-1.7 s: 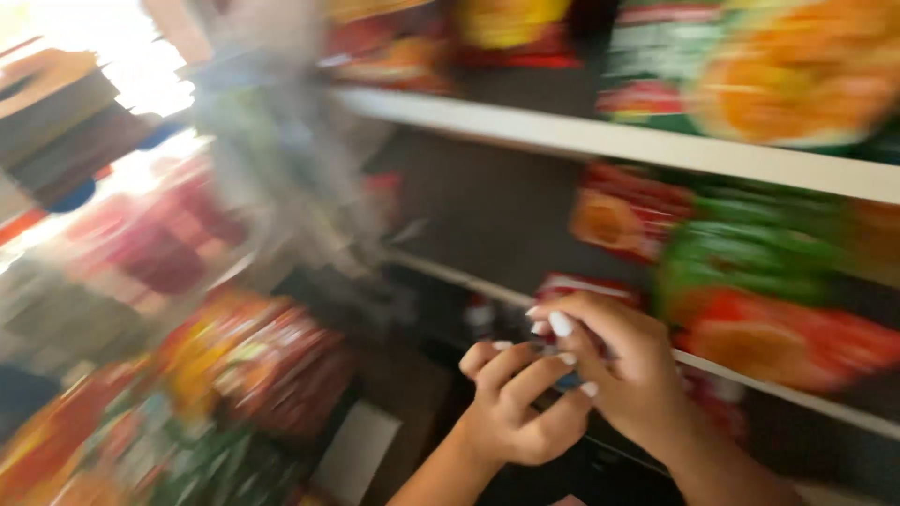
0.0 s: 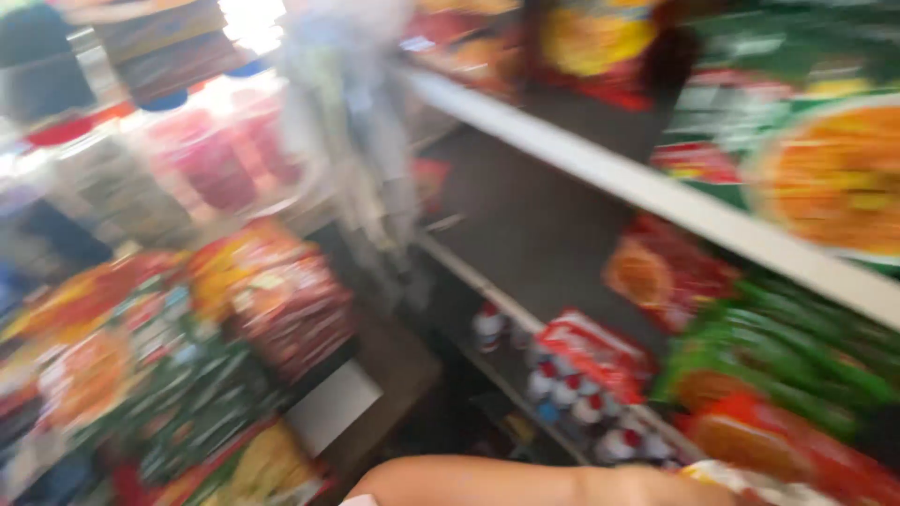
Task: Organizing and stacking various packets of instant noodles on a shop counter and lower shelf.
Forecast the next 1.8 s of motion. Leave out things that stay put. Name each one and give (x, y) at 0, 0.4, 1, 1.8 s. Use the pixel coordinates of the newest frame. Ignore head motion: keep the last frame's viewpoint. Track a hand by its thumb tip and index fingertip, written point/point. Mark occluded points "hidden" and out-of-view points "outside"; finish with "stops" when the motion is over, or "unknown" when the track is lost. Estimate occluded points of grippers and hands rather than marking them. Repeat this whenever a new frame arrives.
yellow and red Xtra Big noodle packet: (731, 486) (414, 412) (259, 455) (244, 462)
left hand: (730, 497)/(756, 487) (406, 486)/(357, 407) outside/(224, 461) outside/(211, 474)

